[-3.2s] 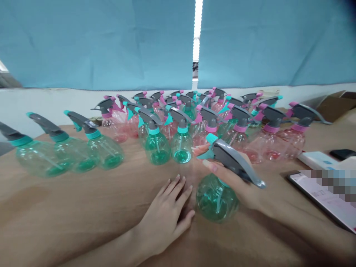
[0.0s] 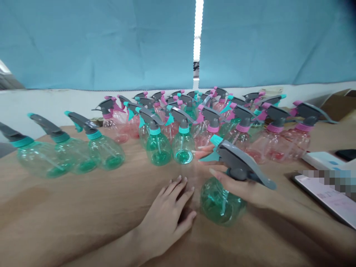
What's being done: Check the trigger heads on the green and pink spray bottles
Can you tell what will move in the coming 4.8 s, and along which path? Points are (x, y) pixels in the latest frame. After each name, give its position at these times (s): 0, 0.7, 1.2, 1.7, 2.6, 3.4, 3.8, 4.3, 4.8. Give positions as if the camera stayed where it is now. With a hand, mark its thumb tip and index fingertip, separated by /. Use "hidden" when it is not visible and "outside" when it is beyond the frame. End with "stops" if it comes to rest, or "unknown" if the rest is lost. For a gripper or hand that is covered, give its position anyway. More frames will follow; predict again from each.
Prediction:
right hand: (208, 172)/(198, 151) (204, 175)/(197, 161) (209, 176)/(201, 181) (213, 175)/(201, 180) (220, 177)/(225, 183) (209, 172)/(192, 155) (209, 172)/(198, 174) (209, 172)/(194, 166) (210, 175)/(194, 158)

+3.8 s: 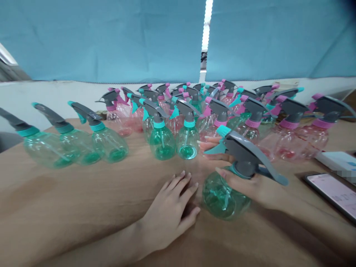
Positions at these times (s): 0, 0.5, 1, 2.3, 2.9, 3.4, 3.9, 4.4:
right hand: (215, 168)/(204, 170) (215, 168)/(199, 161) (217, 171)/(199, 152) (215, 167)/(204, 151) (211, 176)/(220, 181) (220, 170)/(210, 142) (222, 170)/(206, 152) (225, 174)/(218, 170)

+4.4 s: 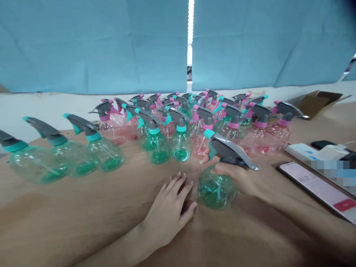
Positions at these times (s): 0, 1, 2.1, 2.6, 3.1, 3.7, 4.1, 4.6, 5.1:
green spray bottle: (220, 177) (211, 173) (130, 148) (129, 144) stops
green spray bottle: (156, 140) (156, 140) (156, 140) (156, 140) (156, 141) (199, 183) (224, 183) (223, 171) (223, 171)
left hand: (194, 204)/(193, 183) (184, 214)/(186, 194) (121, 207)/(128, 196) (143, 171)/(141, 158) (164, 150)/(147, 144) (208, 209)/(184, 182) (219, 211)/(199, 173) (193, 198)/(190, 175) (193, 196)/(190, 175)
right hand: (215, 167)/(208, 164) (208, 179)/(212, 160) (121, 150)/(131, 132) (141, 165)/(141, 150) (182, 172)/(181, 165) (186, 177)/(181, 142) (218, 166)/(208, 158) (218, 160)/(210, 155) (215, 158)/(222, 164)

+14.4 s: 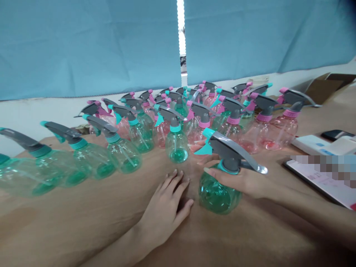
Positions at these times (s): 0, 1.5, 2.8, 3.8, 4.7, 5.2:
green spray bottle: (224, 178) (223, 179) (148, 154) (148, 143) stops
green spray bottle: (176, 138) (176, 138) (176, 138) (176, 138) (178, 144) (213, 191)
left hand: (190, 201)/(189, 180) (189, 198)/(189, 179) (151, 243)/(163, 230) (155, 211)/(163, 202) (166, 184)/(166, 172) (222, 223)/(204, 175)
right hand: (206, 170)/(202, 172) (199, 183)/(198, 155) (144, 164)/(155, 146) (171, 153)/(173, 145) (170, 151)/(184, 138) (204, 213)/(200, 172)

